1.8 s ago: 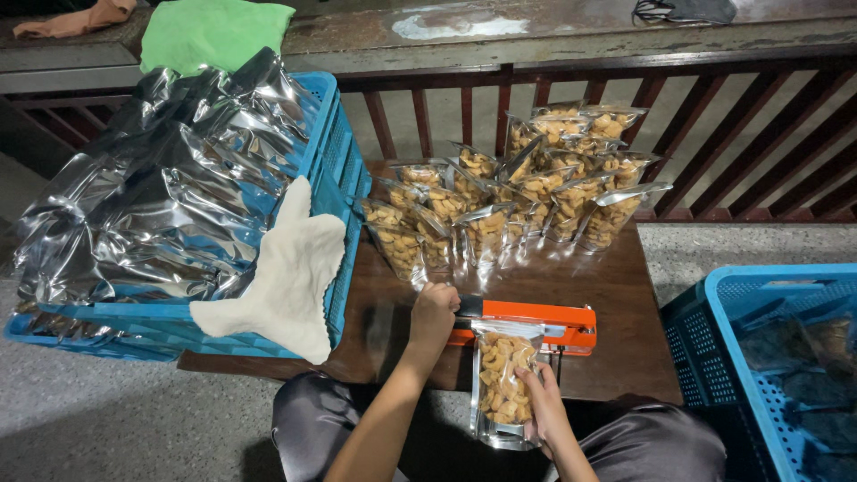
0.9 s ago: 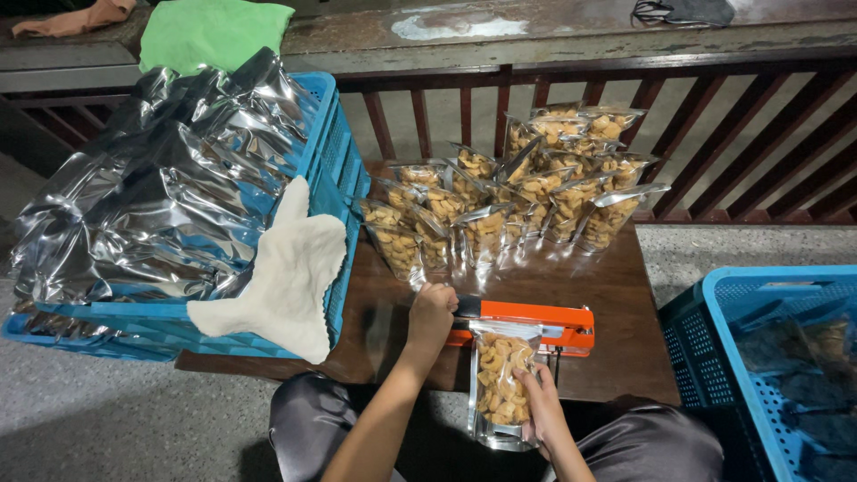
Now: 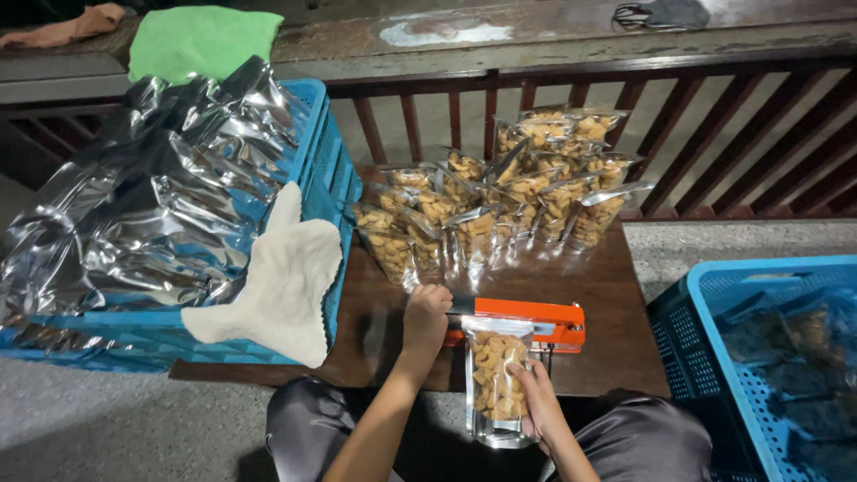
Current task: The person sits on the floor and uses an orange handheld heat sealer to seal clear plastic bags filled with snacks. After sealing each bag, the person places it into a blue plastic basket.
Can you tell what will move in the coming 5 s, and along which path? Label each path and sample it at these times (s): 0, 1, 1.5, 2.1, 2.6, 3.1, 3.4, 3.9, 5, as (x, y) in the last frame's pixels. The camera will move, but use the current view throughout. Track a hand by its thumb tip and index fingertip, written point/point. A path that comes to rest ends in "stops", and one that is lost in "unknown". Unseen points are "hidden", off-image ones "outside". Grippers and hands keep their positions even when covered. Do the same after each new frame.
orange heat sealer: (529, 321) (485, 321) stops
clear bag of snacks: (499, 379) (526, 388) (560, 367) (780, 332) (840, 367) (810, 387) (814, 387) hidden hidden
clear bag of snacks: (474, 238) (474, 238) (474, 238) (474, 238) (474, 238) (474, 238) (474, 238) hidden (507, 231)
left hand: (447, 300)/(449, 299) (475, 311)/(487, 286) (530, 337)/(537, 320) (745, 324)/(740, 286) (810, 365)/(802, 356) (780, 402)/(778, 372) (792, 401)/(793, 372) (667, 260)/(680, 240) (460, 186)/(470, 175)
right hand: (515, 366)/(512, 362) (550, 387)/(546, 358) (582, 371)/(584, 340) (783, 352)/(822, 334) (827, 380)/outside (794, 393)/(826, 405) (763, 397)/(770, 398) (646, 276)/(648, 259) (490, 255)/(515, 211)

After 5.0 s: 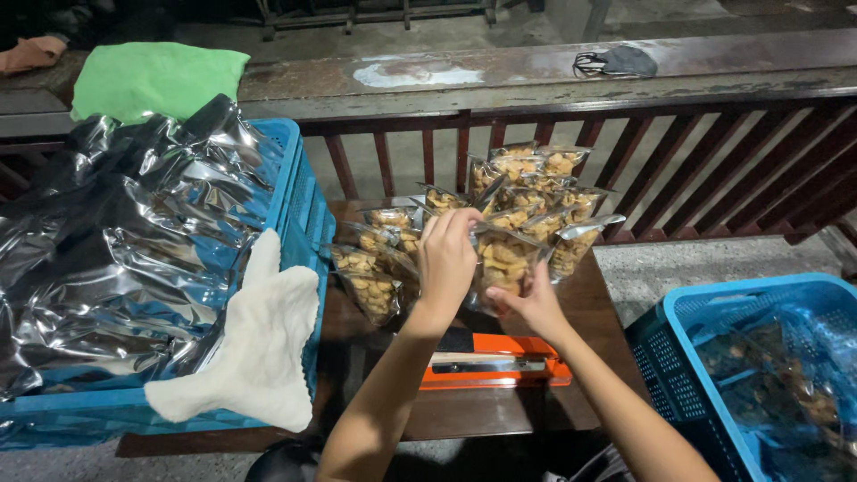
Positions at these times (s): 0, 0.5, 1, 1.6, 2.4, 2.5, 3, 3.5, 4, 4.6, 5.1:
orange heat sealer: (489, 363) (516, 353) (506, 351) (510, 350) (497, 343) (496, 342) (496, 342) (499, 346) (506, 353) (504, 353) (498, 352)
clear bag of snacks: (505, 265) (507, 433) (492, 417) (495, 418) (486, 401) (486, 401) (490, 400) (490, 406) (488, 416) (489, 415) (504, 445)
left hand: (466, 226)/(477, 215) (463, 327)/(463, 319) (441, 329)/(443, 327) (430, 330)/(436, 326) (430, 318)/(435, 309) (432, 317)/(433, 308) (431, 319)/(435, 310) (435, 330)/(434, 319) (435, 341)/(438, 332) (436, 341)/(438, 327) (447, 392)/(450, 370)
right hand: (490, 291)/(512, 246) (515, 433)/(513, 407) (495, 396)/(491, 396) (496, 396)/(498, 398) (490, 384)/(495, 376) (489, 382)/(495, 377) (488, 380)/(498, 376) (489, 386)/(496, 385) (489, 399)/(497, 394) (493, 409)/(493, 401) (515, 450)/(512, 434)

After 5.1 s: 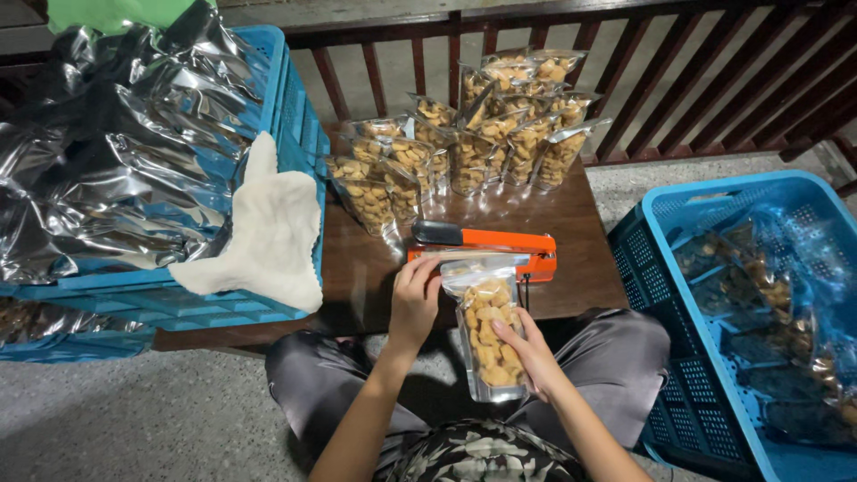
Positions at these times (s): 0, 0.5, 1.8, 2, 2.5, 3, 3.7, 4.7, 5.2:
clear bag of snacks: (490, 329) (522, 338) (813, 307) (778, 332) (753, 342) (753, 331) hidden hidden hidden
clear bag of snacks: (402, 194) (402, 194) hidden hidden hidden hidden hidden (405, 189) (511, 235)
left hand: (435, 277)/(437, 257) (469, 276)/(479, 267) (794, 274)/(779, 285) (783, 301)/(763, 309) (743, 346)/(744, 323) (724, 320)/(743, 298) (720, 257)/(728, 247) (422, 166)/(424, 161) (448, 200)/(446, 179)
right hand: (497, 325)/(496, 316) (523, 336)/(523, 317) (778, 325)/(793, 315) (754, 336)/(778, 319) (735, 350)/(764, 335) (734, 335)/(763, 331) (712, 313)/(710, 323) (412, 201)/(415, 166) (505, 250)/(517, 220)

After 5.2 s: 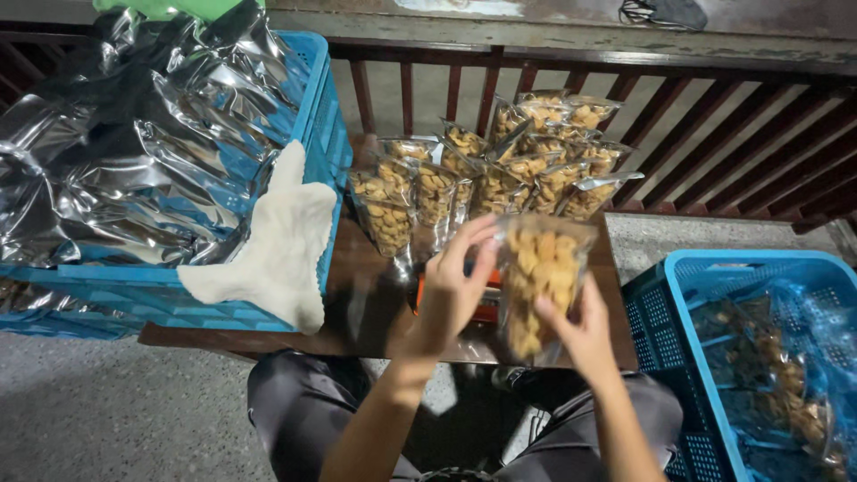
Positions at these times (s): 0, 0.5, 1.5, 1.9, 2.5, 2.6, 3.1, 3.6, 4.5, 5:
orange heat sealer: (487, 297) (510, 296) (508, 296) stops
clear bag of snacks: (541, 284) (490, 351) (498, 349) (497, 349) (496, 350) (496, 350) (496, 350) (497, 349) (656, 402) outside
left hand: (493, 247)/(495, 227) (457, 293)/(457, 270) (443, 284)/(446, 282) (443, 285)/(445, 280) (442, 282)/(445, 282) (443, 283)/(445, 282) (443, 284)/(445, 282) (444, 283)/(445, 281) (652, 367)/(634, 310) outside
right hand: (538, 302)/(553, 272) (500, 335)/(490, 340) (510, 331)/(502, 333) (509, 330)/(499, 332) (508, 330)/(497, 333) (507, 330)/(498, 334) (508, 329)/(497, 333) (509, 330)/(499, 331) (654, 407)/(674, 379) (844, 468)/outside

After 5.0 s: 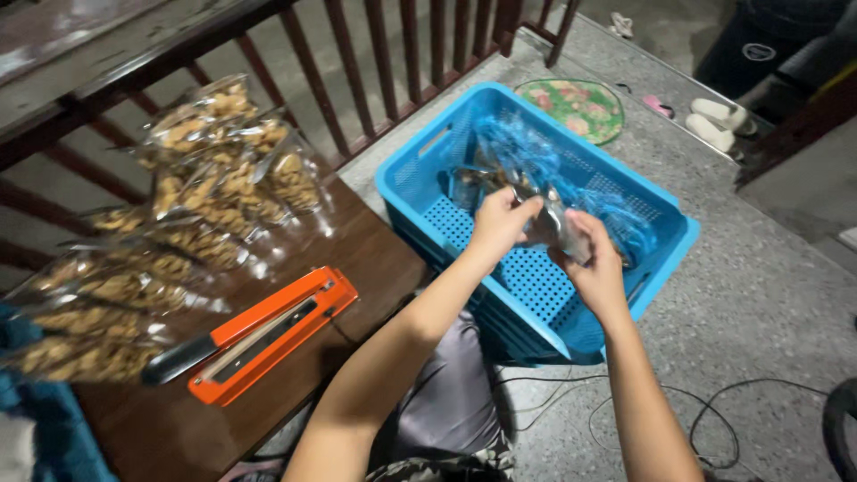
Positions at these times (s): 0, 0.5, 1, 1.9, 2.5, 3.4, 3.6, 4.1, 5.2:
orange heat sealer: (261, 335) (261, 335) (261, 335) (261, 335) (261, 335) (269, 323) (274, 322) (283, 320) (289, 317)
clear bag of snacks: (554, 228) (573, 252) (542, 239) hidden hidden hidden hidden hidden hidden
clear bag of snacks: hidden hidden hidden (109, 354) (102, 386) (320, 368) (316, 371) stops
left hand: (537, 200)/(536, 206) (579, 248)/(571, 255) (540, 252)/(539, 249) (94, 355)/(73, 337) outside (197, 377)/(188, 357) (203, 379)/(194, 360) (191, 367)/(209, 371) (204, 370)/(208, 365)
right hand: (551, 255)/(571, 214) (577, 266)/(582, 239) (558, 236)/(555, 221) (214, 286)/(206, 272) (132, 396)/(95, 358) (282, 367)/(274, 376) (276, 373)/(269, 378) (271, 370)/(266, 372) (269, 372)/(266, 379)

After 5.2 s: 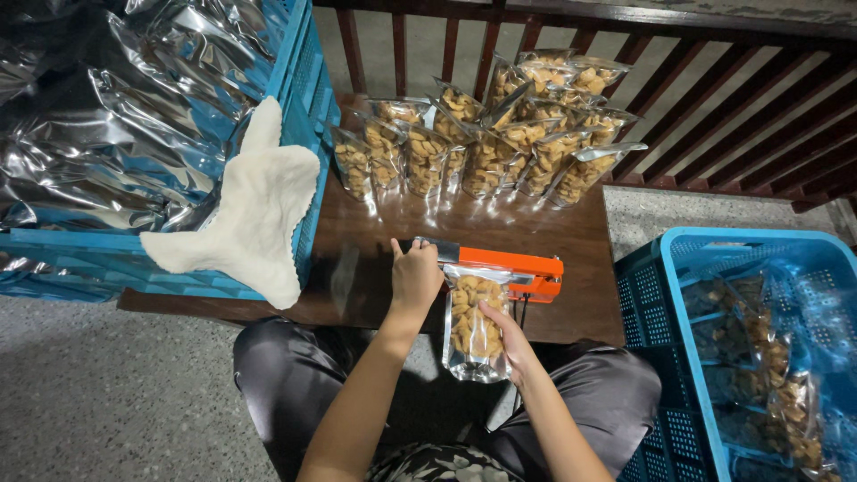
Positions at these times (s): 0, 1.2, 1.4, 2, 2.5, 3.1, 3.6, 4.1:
clear bag of snacks: (477, 321) (496, 330) (532, 348) (713, 358) outside (764, 450) (749, 436) (744, 428)
left hand: (429, 255)/(432, 254) (449, 243)/(452, 234) (489, 264)/(484, 244) (717, 303)/(714, 301) outside outside/(735, 475) (732, 476)/(728, 456) (726, 471)/(729, 455)
right hand: (483, 304)/(466, 302) (507, 315)/(486, 315) (546, 338)/(518, 331) (786, 397)/(795, 356) outside (786, 456)/(797, 448) (775, 439)/(779, 435) (772, 428)/(778, 422)

